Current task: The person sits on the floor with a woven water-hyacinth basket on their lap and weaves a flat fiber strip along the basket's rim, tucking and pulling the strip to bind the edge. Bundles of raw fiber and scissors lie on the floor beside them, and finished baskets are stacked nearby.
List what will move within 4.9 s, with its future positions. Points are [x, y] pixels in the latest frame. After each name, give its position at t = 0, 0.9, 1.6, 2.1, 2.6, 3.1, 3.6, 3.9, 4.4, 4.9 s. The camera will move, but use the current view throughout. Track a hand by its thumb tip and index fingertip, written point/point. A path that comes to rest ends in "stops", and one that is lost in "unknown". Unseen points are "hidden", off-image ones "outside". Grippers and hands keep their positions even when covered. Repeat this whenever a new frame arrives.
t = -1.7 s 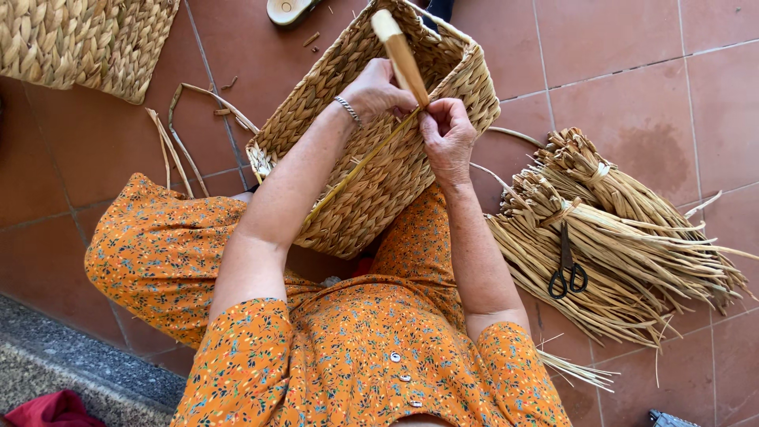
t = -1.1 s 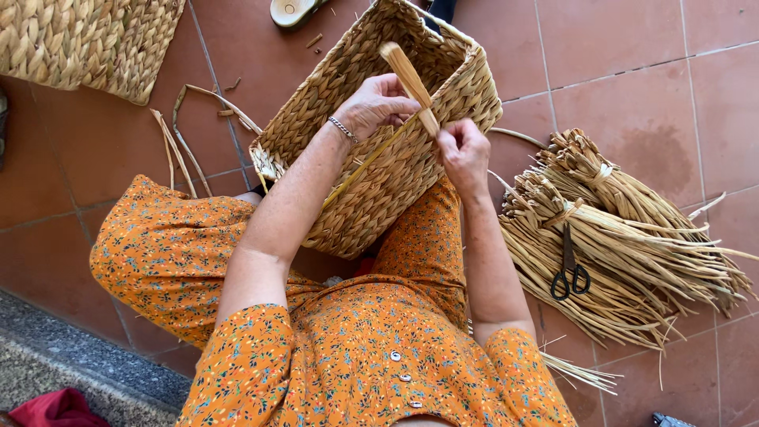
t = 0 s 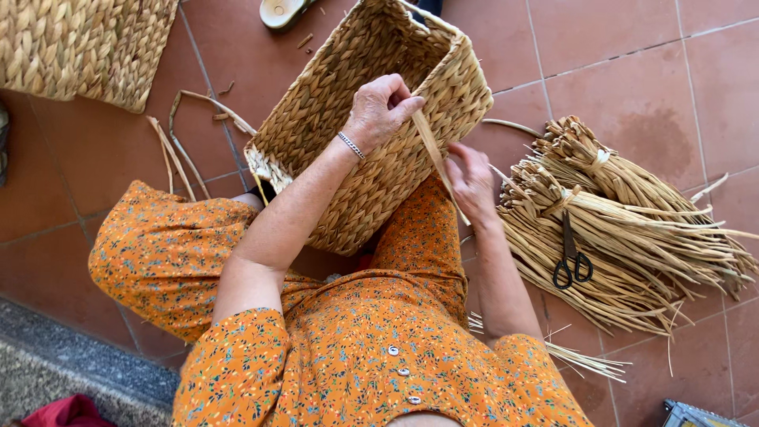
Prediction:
flat fiber strip: [436, 160] [418, 136] [361, 138] [319, 64] [331, 74] [362, 68] [369, 60] [370, 62] [361, 74] [423, 133]
left hand: [419, 100]/[404, 102] [412, 102]/[401, 100] [392, 83]/[398, 104] [287, 38]/[270, 28] [252, 43]/[241, 39] [383, 85]/[386, 86] [405, 109]/[399, 94] [408, 108]/[404, 92] [403, 103]/[403, 102] [409, 108]/[405, 101]
right hand: [447, 163]/[451, 146] [417, 158]/[422, 173] [415, 97]/[415, 82] [408, 116]/[412, 83] [409, 118]/[413, 86] [413, 115]/[417, 84] [413, 116]/[418, 83] [414, 117]/[437, 72] [413, 119]/[419, 123] [465, 185]/[467, 186]

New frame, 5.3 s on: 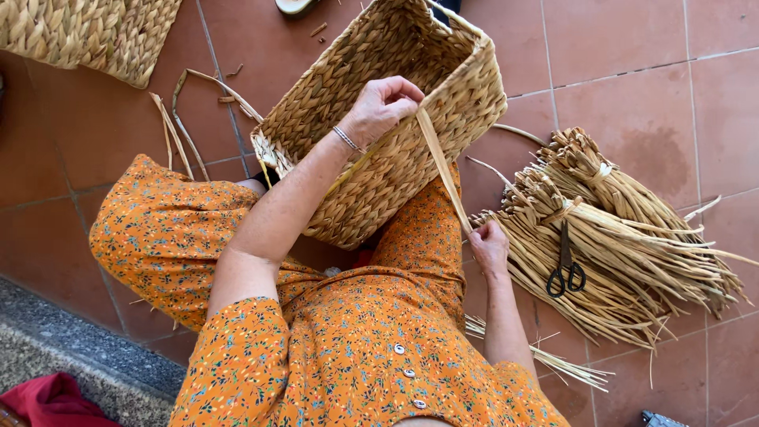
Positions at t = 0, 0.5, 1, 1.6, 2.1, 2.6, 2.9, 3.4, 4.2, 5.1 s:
flat fiber strip: [445, 172] [424, 135] [421, 139] [435, 140] [446, 132] [442, 133] [423, 140] [408, 139] [411, 147] [319, 54]
left hand: [415, 105]/[419, 100] [411, 108]/[417, 93] [421, 102]/[419, 99] outside outside [476, 399]/[493, 387] [435, 288]/[445, 272] [442, 390]/[459, 403] [422, 220]/[435, 206] [381, 85]/[390, 92]
right hand: [471, 229]/[477, 232] [420, 156]/[430, 163] [417, 165]/[425, 178] [426, 178]/[426, 188] [434, 169]/[437, 179] [433, 167]/[432, 175] [420, 174]/[420, 182] [405, 175]/[408, 183] [415, 191]/[418, 207] [423, 107]/[426, 80]

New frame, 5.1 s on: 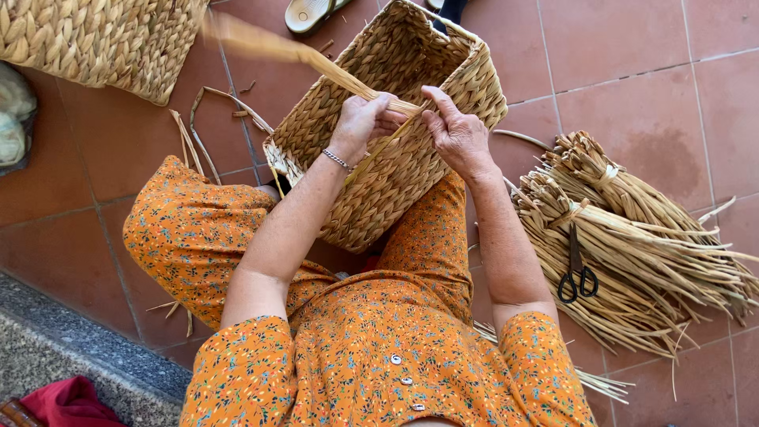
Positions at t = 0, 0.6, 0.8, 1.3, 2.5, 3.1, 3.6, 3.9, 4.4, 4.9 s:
flat fiber strip: [326, 68] [337, 76] [350, 87] [372, 86] [377, 75] [423, 136] [448, 181] [433, 155] [434, 190] [421, 207]
left hand: [386, 95]/[395, 102] [326, 65]/[308, 32] [297, 69]/[291, 62] [383, 96]/[390, 101] [410, 117]/[410, 109] [415, 116]/[411, 113] [412, 126]/[409, 117] [408, 125]/[403, 125] stops
right hand: [426, 114]/[429, 89] [415, 127]/[435, 85] [414, 129]/[434, 88] [415, 129]/[437, 88] [416, 133]/[422, 124] [456, 168]/[454, 169] [479, 230]/[484, 234] [458, 191]/[464, 168] [426, 163]/[427, 176] [416, 181]/[423, 198]

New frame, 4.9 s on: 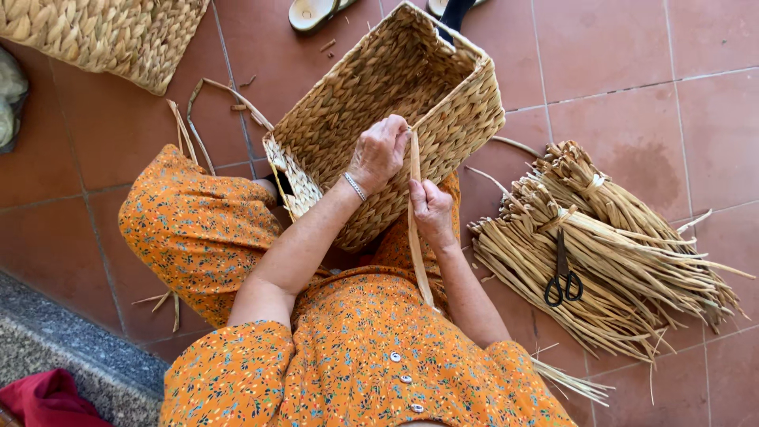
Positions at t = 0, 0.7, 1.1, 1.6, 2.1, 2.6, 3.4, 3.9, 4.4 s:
flat fiber strip: [415, 208] [351, 131] [351, 74] [350, 77] [358, 84] [373, 95] [381, 94] [408, 146] [424, 193]
left hand: [408, 132]/[403, 128] [408, 109]/[400, 124] [372, 86]/[371, 82] [345, 89]/[343, 60] [334, 74]/[354, 95] [392, 126]/[389, 109] [398, 127]/[397, 117] [398, 122]/[399, 120] [404, 132]/[405, 123]
right hand: [411, 182]/[418, 199] [423, 131]/[420, 118] [410, 126]/[413, 112] [402, 138]/[415, 106] [405, 139]/[416, 107] [404, 136]/[424, 125] [404, 139]/[411, 135] [430, 194]/[436, 195] [453, 256]/[458, 256]

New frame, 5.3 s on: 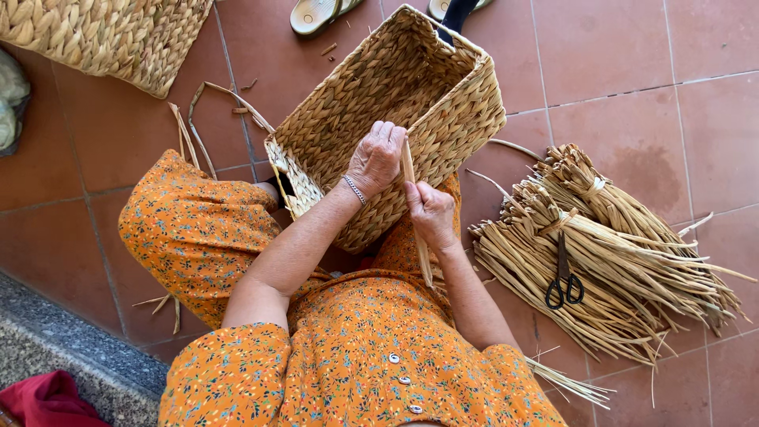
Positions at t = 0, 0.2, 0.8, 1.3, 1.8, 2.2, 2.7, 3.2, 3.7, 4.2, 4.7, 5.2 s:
flat fiber strip: [414, 202] [412, 202] [367, 182] [353, 101] [365, 95] [335, 70] [349, 85] [369, 90] [372, 85] stops
left hand: [399, 141]/[401, 135] [403, 135]/[402, 129] [397, 130]/[394, 126] [375, 105]/[386, 120] [361, 88]/[378, 96] [313, 56]/[279, 39] [302, 65]/[293, 62] [386, 105]/[386, 101] [397, 106]/[397, 100] [404, 110]/[402, 99] [403, 106]/[402, 98] [399, 100]/[399, 94]
right hand: [407, 183]/[416, 199] [405, 186]/[412, 203] [415, 155]/[406, 151] [419, 165]/[452, 138] [418, 131]/[434, 105] [409, 131]/[427, 108] [407, 118]/[428, 110] [407, 118]/[425, 113] [406, 116]/[413, 111] [407, 116]/[412, 111] stops

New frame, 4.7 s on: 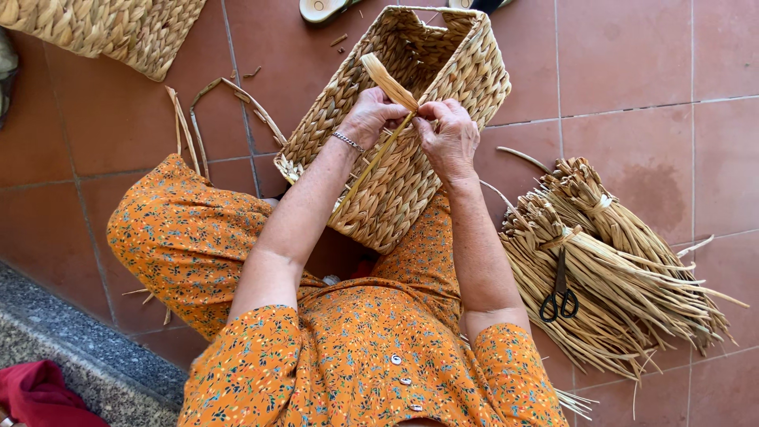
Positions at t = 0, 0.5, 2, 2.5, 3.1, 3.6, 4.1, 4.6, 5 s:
flat fiber strip: [387, 81] [387, 81] [418, 173] [410, 158] [413, 135] [381, 106] [336, 93] [354, 98] [374, 87]
left hand: [412, 106]/[412, 98] [408, 100]/[409, 94] [415, 109]/[408, 110] [409, 99]/[398, 104] [406, 101]/[401, 92] [370, 99]/[379, 96] [330, 80]/[252, 38] [320, 96]/[317, 80] [363, 80]/[374, 95]
right hand: [415, 118]/[422, 113] [419, 114]/[423, 115] [422, 158]/[419, 153] [406, 156]/[407, 173] [417, 158]/[415, 173] [421, 123]/[423, 106] [404, 128]/[425, 112] [405, 127]/[424, 115] [406, 127]/[417, 127]

